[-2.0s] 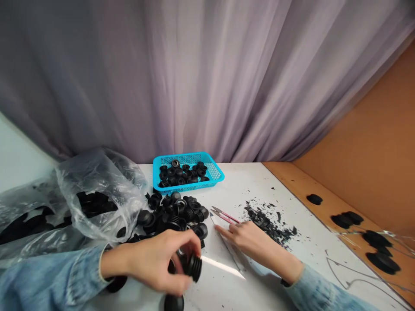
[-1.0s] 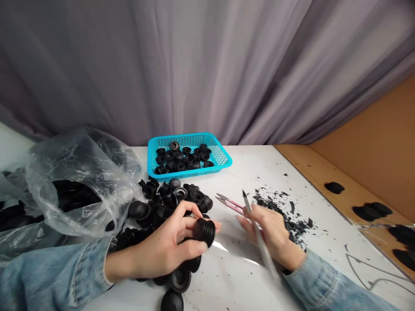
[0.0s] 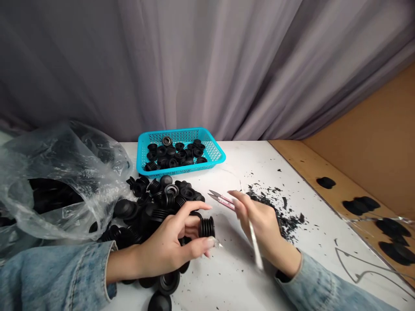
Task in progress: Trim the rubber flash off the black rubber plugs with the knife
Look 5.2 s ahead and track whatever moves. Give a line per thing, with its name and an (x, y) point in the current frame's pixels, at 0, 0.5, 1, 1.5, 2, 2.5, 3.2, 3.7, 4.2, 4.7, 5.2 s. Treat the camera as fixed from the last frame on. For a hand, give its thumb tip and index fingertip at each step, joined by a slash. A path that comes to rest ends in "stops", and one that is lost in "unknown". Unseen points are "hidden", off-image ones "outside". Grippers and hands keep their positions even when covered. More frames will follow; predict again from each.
black ribbed rubber plug: (206, 228) (192, 230) (191, 234) (189, 224) (190, 229) (193, 234) (189, 237) (190, 237) (188, 233) stops
craft knife with white wrapped handle: (252, 235) (238, 215) (238, 205) (262, 212) (247, 250) (244, 260) (247, 289) (260, 284) (259, 280) (256, 280) (251, 281)
pink thread snips: (224, 200) (224, 200) (224, 190) (232, 200) (228, 230) (223, 249) (216, 241) (220, 235) (217, 237) stops
left hand: (212, 241)/(209, 213) (211, 250)/(202, 228) (217, 251)/(202, 229) (209, 235)/(204, 229) (205, 239)/(208, 236) (198, 256)/(210, 237) (204, 264)/(211, 242) (209, 270)/(209, 249) (203, 243)/(201, 252) (200, 244)/(200, 252) (206, 241)/(200, 255)
right hand: (237, 201)/(228, 198) (238, 208)/(233, 207) (234, 196)/(230, 198) (234, 200)/(221, 196) (223, 236)/(219, 222) (221, 256)/(215, 238) (220, 256)/(212, 240) (221, 248)/(213, 233) (216, 252)/(209, 239) stops

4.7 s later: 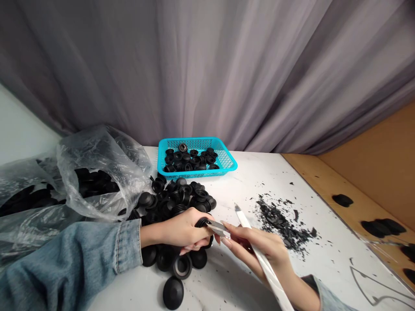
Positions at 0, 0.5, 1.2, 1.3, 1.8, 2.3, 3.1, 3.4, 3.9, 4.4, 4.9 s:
black ribbed rubber plug: (203, 224) (203, 224) (202, 222) (202, 222) (202, 224) (202, 215) (187, 200) (186, 205) (202, 207) (214, 199) (211, 200)
craft knife with white wrapped handle: (263, 258) (259, 260) (265, 256) (265, 257) (262, 258) (266, 243) (255, 245) (247, 250) (248, 249) (252, 245) (245, 237)
pink thread snips: (227, 232) (227, 234) (228, 231) (228, 232) (226, 232) (241, 211) (230, 217) (224, 225) (225, 224) (230, 218) (230, 214)
left hand: (214, 235)/(214, 241) (219, 232)/(213, 243) (223, 224)/(214, 239) (222, 225)/(214, 240) (224, 228)/(214, 242) (212, 202)/(215, 233) (201, 188)/(183, 212) (201, 194)/(179, 215) (204, 192)/(197, 215) (209, 196)/(214, 202) (210, 209)/(208, 193)
right hand: (228, 239)/(220, 228) (230, 241)/(221, 226) (233, 238)/(224, 229) (232, 238)/(223, 229) (232, 240)/(222, 230) (237, 213)/(235, 207) (228, 218)/(226, 214) (225, 230)/(220, 218) (225, 228)/(220, 218) (230, 221)/(225, 211) (227, 216)/(224, 210)

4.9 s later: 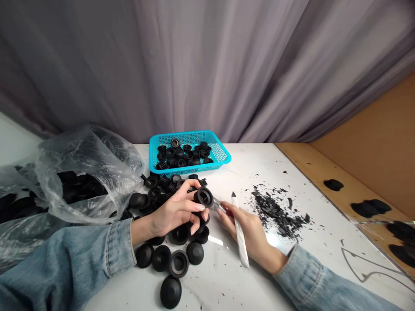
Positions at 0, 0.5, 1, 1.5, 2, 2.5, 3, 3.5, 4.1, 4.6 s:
black ribbed rubber plug: (204, 198) (203, 202) (203, 203) (202, 205) (195, 199) (199, 206) (199, 207) (199, 208) (199, 210) (199, 212)
craft knife with white wrapped handle: (240, 231) (233, 225) (232, 224) (232, 224) (254, 232) (255, 243) (251, 241) (249, 241) stops
pink thread snips: (224, 209) (225, 208) (224, 207) (224, 206) (234, 204) (221, 208) (220, 210) stops
left hand: (202, 207)/(200, 190) (201, 193)/(203, 198) (202, 193)/(205, 198) (200, 194)/(206, 200) (193, 182)/(202, 210) (201, 191)/(208, 207) (200, 194)/(204, 212) (202, 196)/(205, 212) (202, 197)/(203, 216) (204, 199)/(189, 223)
right hand: (221, 212)/(218, 205) (222, 209)/(222, 200) (221, 208)/(222, 199) (221, 209)/(221, 199) (228, 204)/(227, 196) (222, 214)/(215, 205) (221, 215)/(215, 206) (222, 215)/(214, 206) stops

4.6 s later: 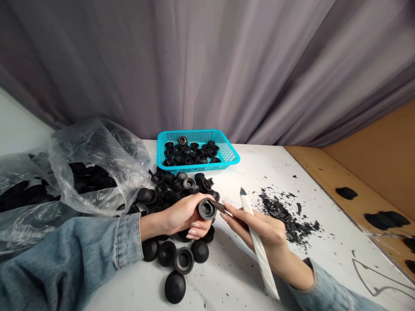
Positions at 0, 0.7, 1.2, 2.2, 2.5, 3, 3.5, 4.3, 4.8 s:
black ribbed rubber plug: (207, 209) (206, 212) (206, 209) (209, 222) (209, 219) (203, 209) (203, 203) (206, 214) (207, 217)
craft knife with white wrapped handle: (259, 244) (258, 249) (263, 250) (243, 219) (269, 252) (250, 231) (249, 204) (277, 194) (269, 198)
left hand: (212, 197)/(196, 219) (213, 202)/(195, 221) (211, 197)/(192, 216) (224, 253)/(205, 215) (229, 246)/(202, 216) (222, 233)/(195, 213) (214, 212)/(198, 216) (217, 222)/(192, 225) (218, 225)/(188, 223)
right hand: (230, 217)/(222, 206) (228, 222)/(222, 210) (231, 218)/(226, 210) (226, 206)/(229, 200) (220, 213)/(230, 236) (204, 198)/(227, 224) (206, 188)/(224, 216) (222, 194)/(221, 197) (221, 205)/(239, 219)

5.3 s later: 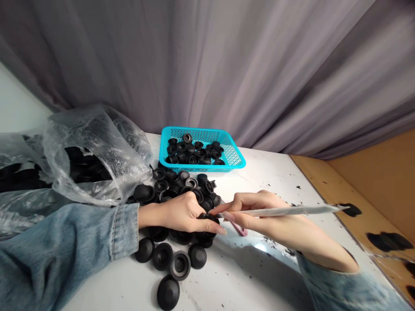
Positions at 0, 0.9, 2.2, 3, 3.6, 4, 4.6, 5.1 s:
black ribbed rubber plug: (208, 221) (206, 217) (209, 217) (206, 212) (204, 209) (206, 213) (209, 212) (208, 219)
craft knife with white wrapped handle: (279, 212) (279, 261) (309, 238) (279, 268) (300, 201) (256, 244) (269, 235) (274, 253)
left hand: (220, 232)/(187, 224) (222, 227)/(190, 224) (218, 230)/(194, 225) (217, 221)/(205, 226) (214, 225)/(200, 224) (218, 227)/(204, 223) (223, 225)/(207, 216) (225, 244)/(199, 212)
right hand: (224, 213)/(245, 230) (225, 216)/(218, 226) (231, 217)/(240, 234) (226, 210)/(219, 225) (240, 183)/(232, 191) (216, 200)/(201, 187) (219, 198)/(204, 188) (223, 206)/(206, 187)

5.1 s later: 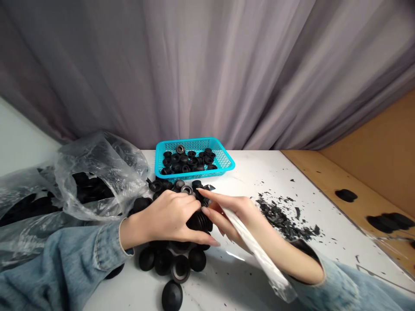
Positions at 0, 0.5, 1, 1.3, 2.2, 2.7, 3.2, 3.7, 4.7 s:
craft knife with white wrapped handle: (251, 243) (258, 236) (241, 201) (236, 201) (267, 201) (269, 205) (266, 206) (256, 247) (269, 202)
left hand: (215, 242)/(192, 216) (215, 230)/(201, 225) (211, 218)/(203, 231) (209, 216)/(195, 228) (210, 223)/(192, 232) (211, 225)/(194, 231) (210, 224)/(192, 231) (210, 217)/(191, 224) (211, 222)/(193, 229)
right hand: (206, 207)/(193, 193) (208, 204)/(195, 189) (203, 202)/(193, 192) (200, 201)/(193, 193) (216, 209)/(235, 221) (218, 214)/(236, 226) (216, 214)/(225, 224) (214, 208)/(214, 225) (214, 203)/(226, 216)

